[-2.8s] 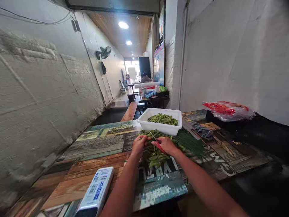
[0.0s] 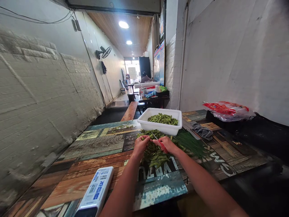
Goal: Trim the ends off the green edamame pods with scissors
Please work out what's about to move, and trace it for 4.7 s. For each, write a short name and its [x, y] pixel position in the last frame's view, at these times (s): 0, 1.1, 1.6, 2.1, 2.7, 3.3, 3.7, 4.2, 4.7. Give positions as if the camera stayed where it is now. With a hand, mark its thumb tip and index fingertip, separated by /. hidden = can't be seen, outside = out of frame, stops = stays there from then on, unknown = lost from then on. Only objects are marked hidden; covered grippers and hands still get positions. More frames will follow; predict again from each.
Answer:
handful of green edamame pods: [148, 139] [147, 139] [145, 140] [149, 140] [149, 141] [142, 142] [147, 147] [146, 141] [149, 141]
left hand: [152, 136]/[150, 138] [152, 137]/[149, 137] [147, 133]/[145, 134] [153, 137]/[151, 139] [154, 138]/[151, 141] [144, 134]/[143, 135] [150, 150]/[151, 150] [150, 139]/[150, 139] [154, 137]/[151, 140]

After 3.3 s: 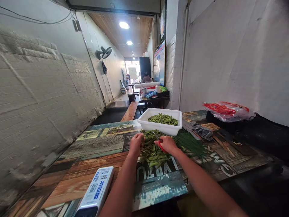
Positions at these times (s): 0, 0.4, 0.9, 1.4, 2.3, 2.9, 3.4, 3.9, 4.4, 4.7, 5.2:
handful of green edamame pods: [142, 142] [148, 148] [147, 141] [149, 141] [145, 139] [147, 139] [148, 139] [148, 141] stops
left hand: [145, 134]/[143, 135] [151, 150]/[151, 150] [150, 139]/[150, 139] [154, 137]/[151, 141] [150, 134]/[148, 137] [151, 135]/[148, 140] [152, 137]/[151, 139] [154, 139]/[152, 141] [149, 137]/[147, 138] unknown

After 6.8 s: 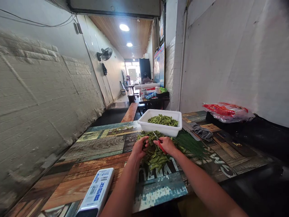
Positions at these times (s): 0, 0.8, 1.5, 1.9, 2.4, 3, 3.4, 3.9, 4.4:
handful of green edamame pods: [145, 143] [136, 110] hidden hidden hidden hidden hidden hidden hidden
left hand: [148, 138]/[148, 137] [136, 107]/[136, 106] [148, 127]/[149, 126] [151, 143]/[148, 140] [149, 143]/[149, 144] [150, 139]/[151, 139] [152, 141]/[152, 140] [149, 138]/[148, 137] [149, 139]/[145, 139]
right hand: [154, 141]/[159, 146] [157, 147]/[159, 147] [160, 144]/[162, 144] [159, 143]/[162, 143] [156, 143]/[161, 143] [154, 146]/[159, 144] [153, 146]/[159, 145] [154, 144]/[160, 144] [154, 143]/[159, 143]

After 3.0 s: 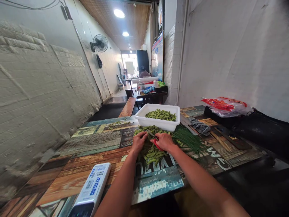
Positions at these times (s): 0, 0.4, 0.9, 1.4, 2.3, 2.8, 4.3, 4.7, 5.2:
left hand: [148, 134]/[148, 133] [149, 136]/[149, 134] [146, 133]/[145, 132] [145, 134]/[142, 134] [149, 133]/[149, 131] [149, 134]/[150, 133] [147, 135]/[145, 135] [149, 134]/[149, 134] [150, 136]/[149, 136]

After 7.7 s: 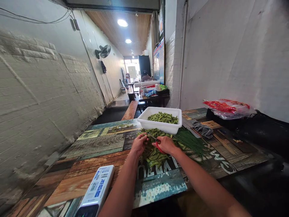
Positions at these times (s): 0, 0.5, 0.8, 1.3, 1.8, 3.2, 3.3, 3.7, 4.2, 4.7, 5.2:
red-handled scissors: [156, 142] [156, 142] [156, 143] [156, 140] [157, 140] [163, 137] [163, 137] [162, 137] [161, 137] [160, 139] [158, 141]
handful of green edamame pods: [146, 140] [146, 140] [146, 140] [145, 140] [146, 140] [155, 146] [157, 150] [157, 148] [152, 144] [147, 140] [147, 139]
left hand: [148, 136]/[146, 134] [149, 136]/[147, 134] [149, 137]/[147, 135] [149, 134]/[146, 133] [150, 133]/[147, 133] [158, 149]/[161, 148] [162, 155]/[163, 155] [160, 151]/[159, 151] [158, 145]/[157, 147] [150, 135]/[147, 136] [150, 134]/[147, 138]
right hand: [153, 144]/[158, 143] [153, 144]/[158, 143] [153, 145]/[158, 144] [151, 141]/[157, 145] [151, 141]/[156, 145] [157, 133]/[162, 140] [157, 133]/[162, 140] [157, 134]/[161, 140] [156, 135]/[161, 141] [154, 138]/[159, 143] [152, 141]/[159, 145]

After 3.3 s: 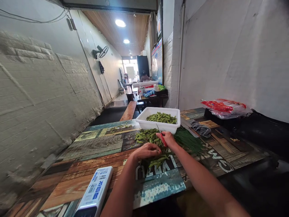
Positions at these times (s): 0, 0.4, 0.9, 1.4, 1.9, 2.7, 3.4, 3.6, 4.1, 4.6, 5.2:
red-handled scissors: [162, 137] [161, 137] [160, 137] [158, 139] [157, 141] [157, 141] [154, 142] [154, 141] [155, 141] [156, 141] [159, 138]
handful of green edamame pods: [155, 151] [156, 148] [151, 144] [145, 140] [146, 140] [146, 140] [141, 139] [142, 139] [144, 139] [145, 139] [142, 140]
left hand: [160, 155]/[162, 155] [159, 151]/[158, 151] [157, 145]/[155, 147] [149, 135]/[146, 136] [149, 135]/[146, 138] [148, 136]/[147, 136] [142, 131]/[141, 133] [143, 131]/[143, 134] [148, 135]/[146, 134] [150, 137]/[148, 136] [145, 134]/[143, 137]
right hand: [156, 133]/[160, 140] [156, 135]/[160, 140] [155, 136]/[160, 141] [152, 139]/[157, 143] [151, 141]/[158, 145] [152, 142]/[159, 146] [150, 145]/[157, 148] [150, 143]/[158, 146] [151, 143]/[158, 146] [151, 142]/[158, 146] [155, 137]/[160, 142]

